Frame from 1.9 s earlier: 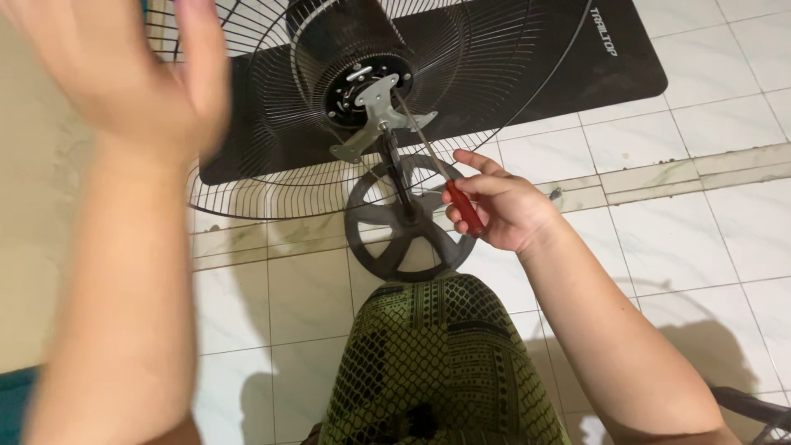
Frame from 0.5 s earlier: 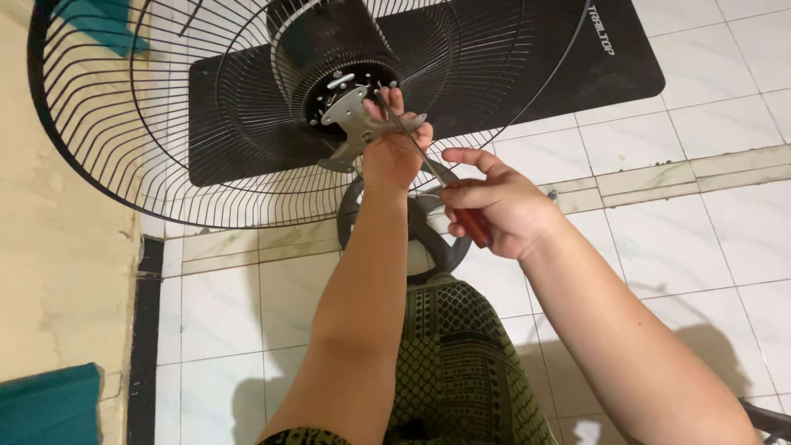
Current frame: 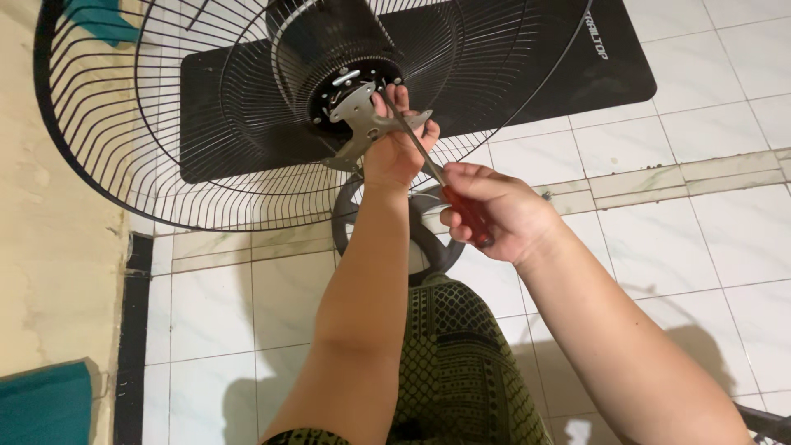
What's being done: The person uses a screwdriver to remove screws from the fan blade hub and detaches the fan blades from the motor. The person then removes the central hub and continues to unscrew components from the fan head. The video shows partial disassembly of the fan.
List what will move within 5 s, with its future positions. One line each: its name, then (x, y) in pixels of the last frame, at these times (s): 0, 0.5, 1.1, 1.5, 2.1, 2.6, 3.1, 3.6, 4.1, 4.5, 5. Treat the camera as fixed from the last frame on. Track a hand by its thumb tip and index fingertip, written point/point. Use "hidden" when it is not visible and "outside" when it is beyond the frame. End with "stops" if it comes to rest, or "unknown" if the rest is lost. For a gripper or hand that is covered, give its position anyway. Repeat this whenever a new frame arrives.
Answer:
red-handled screwdriver: (438, 173) (440, 170) (434, 174) (446, 167) (440, 170) (443, 166) (445, 166) (454, 161) (449, 168) (454, 165) (461, 164)
right hand: (456, 180)/(445, 169) (461, 176)/(447, 159) (458, 185)/(463, 141) (467, 174)/(457, 144) (453, 181)/(502, 102) (485, 177)/(451, 179) (479, 180)/(471, 180) (484, 179)/(494, 141) (477, 183)/(492, 147) (473, 194)/(498, 145) (478, 190)/(469, 170)

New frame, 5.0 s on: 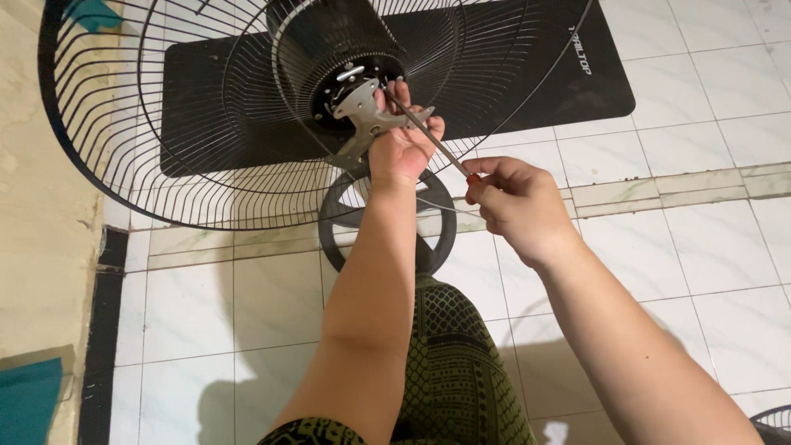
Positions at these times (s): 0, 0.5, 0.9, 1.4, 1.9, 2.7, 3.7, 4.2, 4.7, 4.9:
red-handled screwdriver: (457, 164) (459, 162) (496, 165) (515, 186) (421, 214) (419, 258) (305, 284) (302, 272) (275, 294) (274, 301)
gray metal three-arm blade hub: (372, 124) (371, 124) (376, 123) (370, 123) (341, 147) (341, 147) hidden hidden hidden hidden
left hand: (377, 91)/(388, 88) (381, 94)/(389, 91) (389, 99)/(399, 98) (389, 104)/(398, 104) (356, 140)/(362, 143) (180, 326)/(189, 312) (282, 324)/(275, 322) (291, 298)/(281, 295) (294, 300)/(288, 295) (291, 303)/(287, 296)
right hand: (474, 191)/(465, 170) (477, 189)/(469, 169) (519, 199)/(510, 173) (538, 223)/(530, 199) (444, 254)/(435, 238) (437, 285)/(431, 274) (317, 291)/(316, 284) (311, 284)/(311, 279) (289, 294)/(288, 289) (290, 292)/(291, 291)

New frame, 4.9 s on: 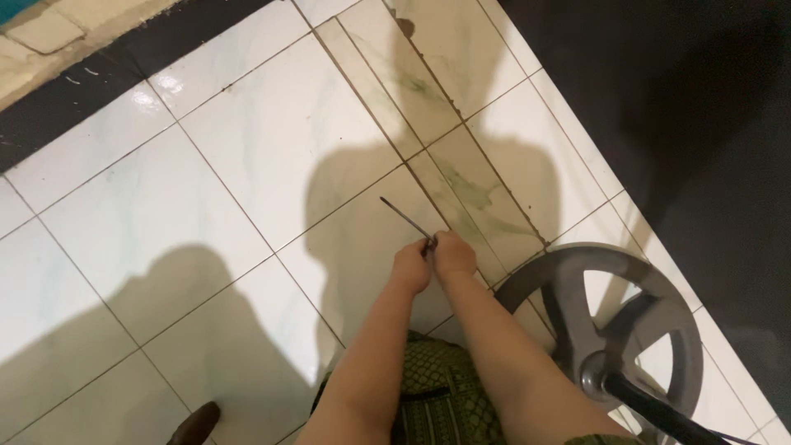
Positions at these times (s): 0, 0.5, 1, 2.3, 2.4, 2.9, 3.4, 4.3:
red-handled screwdriver: (414, 225) (417, 224) (427, 231) outside outside outside outside outside
left hand: (424, 254)/(428, 241) (427, 247)/(430, 237) (409, 248)/(407, 242) outside/(227, 442) outside outside outside outside
right hand: (436, 244)/(436, 244) (433, 243)/(435, 239) (413, 262)/(416, 251) outside outside outside outside outside

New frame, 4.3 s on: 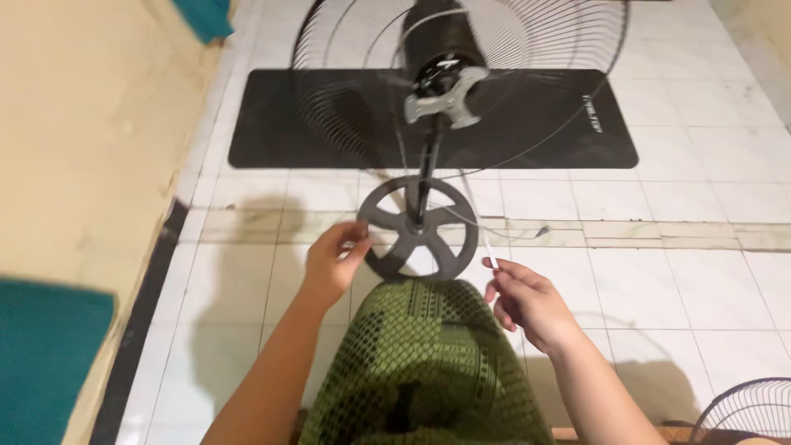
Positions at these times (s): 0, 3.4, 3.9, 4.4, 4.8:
red-handled screwdriver: (487, 247) (494, 90) (500, 79) (505, 84) (503, 96)
black pedestal fan with wire guard: (442, 59) (475, 25) (472, 15) stops
left hand: (364, 242)/(360, 228) outside outside outside outside
right hand: (500, 276)/(483, 264) (506, 104)/(496, 100) (509, 88)/(506, 103) (511, 101)/(517, 107) (522, 102)/(505, 106)

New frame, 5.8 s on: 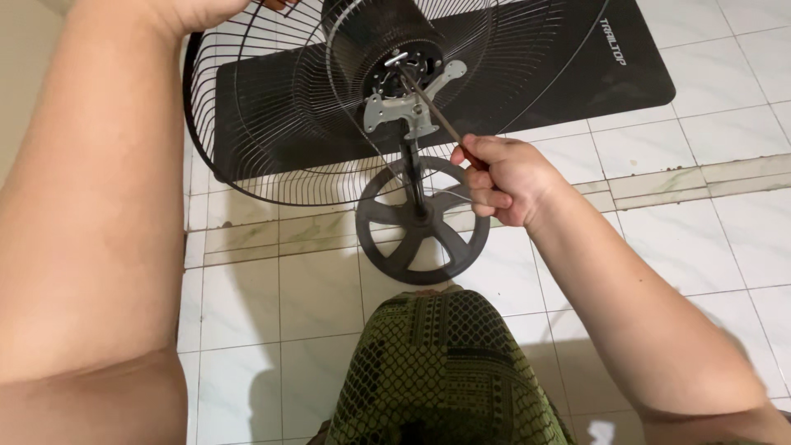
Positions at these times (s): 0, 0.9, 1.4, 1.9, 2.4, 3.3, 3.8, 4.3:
red-handled screwdriver: (455, 136) (447, 168) (444, 170) (445, 170) (446, 175) (442, 183) (433, 179) (434, 177)
black pedestal fan with wire guard: (393, 56) (381, 87) (375, 92) stops
gray metal three-arm blade hub: (415, 108) (415, 108) (415, 108) (415, 108) (410, 128) (409, 141) (420, 116) (426, 111)
left hand: (278, 38)/(273, 15) (273, 49)/(275, 32) (308, 70)/(297, 26) (388, 152)/(372, 137) (365, 116)/(385, 107) (389, 113)/(390, 99) (389, 91)/(392, 96) (397, 77)/(403, 78)
right hand: (472, 136)/(462, 161) (468, 176)/(458, 162) (466, 189)/(463, 168) (467, 182)/(460, 174) (476, 184)/(458, 182) (466, 190)/(447, 184) (445, 192)/(438, 176) (455, 201)/(440, 179)

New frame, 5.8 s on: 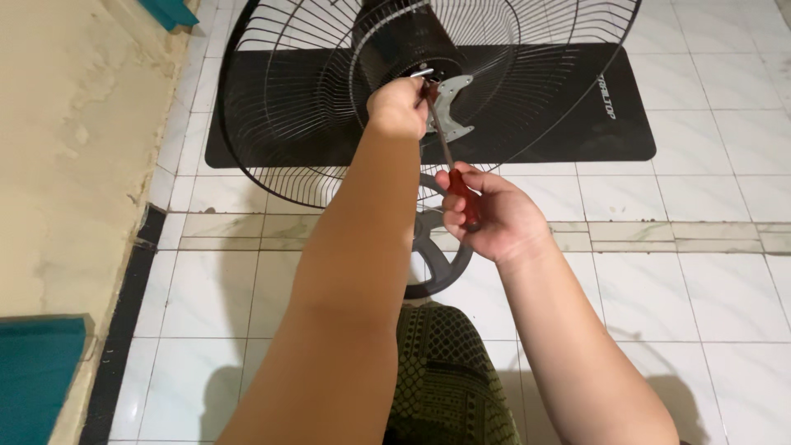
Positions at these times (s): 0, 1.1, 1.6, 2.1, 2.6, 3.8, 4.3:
red-handled screwdriver: (450, 163) (451, 157) (450, 155) (445, 162) (441, 159) (439, 159) (434, 162)
right hand: (469, 176)/(462, 170) (471, 174)/(448, 178) (471, 167)/(475, 182) (449, 181)/(459, 173) (448, 176)/(457, 167) (453, 173)/(451, 162) (436, 181)/(449, 171)

